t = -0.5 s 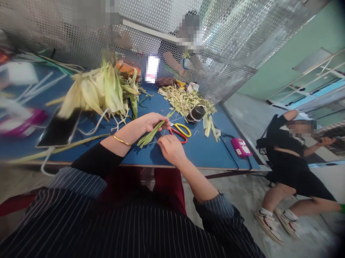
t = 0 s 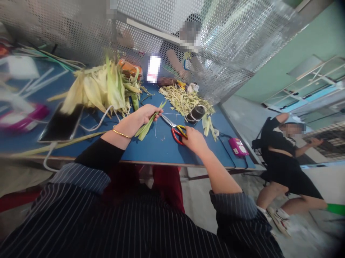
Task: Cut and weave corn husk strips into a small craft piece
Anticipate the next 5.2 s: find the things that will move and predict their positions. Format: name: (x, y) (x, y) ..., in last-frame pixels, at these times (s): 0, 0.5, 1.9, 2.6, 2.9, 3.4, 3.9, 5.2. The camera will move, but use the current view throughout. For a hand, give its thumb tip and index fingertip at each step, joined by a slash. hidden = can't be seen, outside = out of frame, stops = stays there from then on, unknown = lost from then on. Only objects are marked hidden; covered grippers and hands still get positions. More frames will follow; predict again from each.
bundle of green corn husk strips: (149, 123) (150, 121) (161, 115) (169, 121) (169, 120) (165, 119) (166, 119) (153, 119)
red and yellow scissors: (176, 130) (194, 137) (196, 134) stops
thin white thread: (160, 115) (161, 114) (167, 119) (175, 123) (175, 123) (176, 114) (181, 110) (172, 119)
left hand: (161, 112)/(162, 112) (160, 110)/(161, 111) (172, 112)/(171, 117) (178, 118)/(180, 123) (178, 116)/(178, 120) (177, 111)/(177, 114) (177, 113)/(177, 118) (168, 119)/(168, 122)
right hand: (186, 137)/(185, 129) (191, 142)/(189, 138) (182, 118)/(180, 115) (179, 114)/(180, 117) (181, 113)/(179, 111) (178, 116)/(179, 119) (188, 108)/(188, 113) (177, 121)/(174, 125)

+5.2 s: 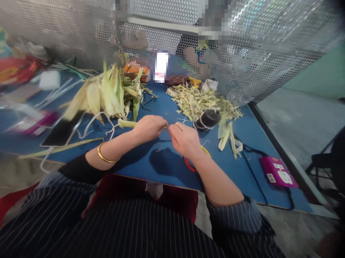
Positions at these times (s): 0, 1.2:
right hand: (172, 131)/(170, 135) (166, 136)/(164, 141)

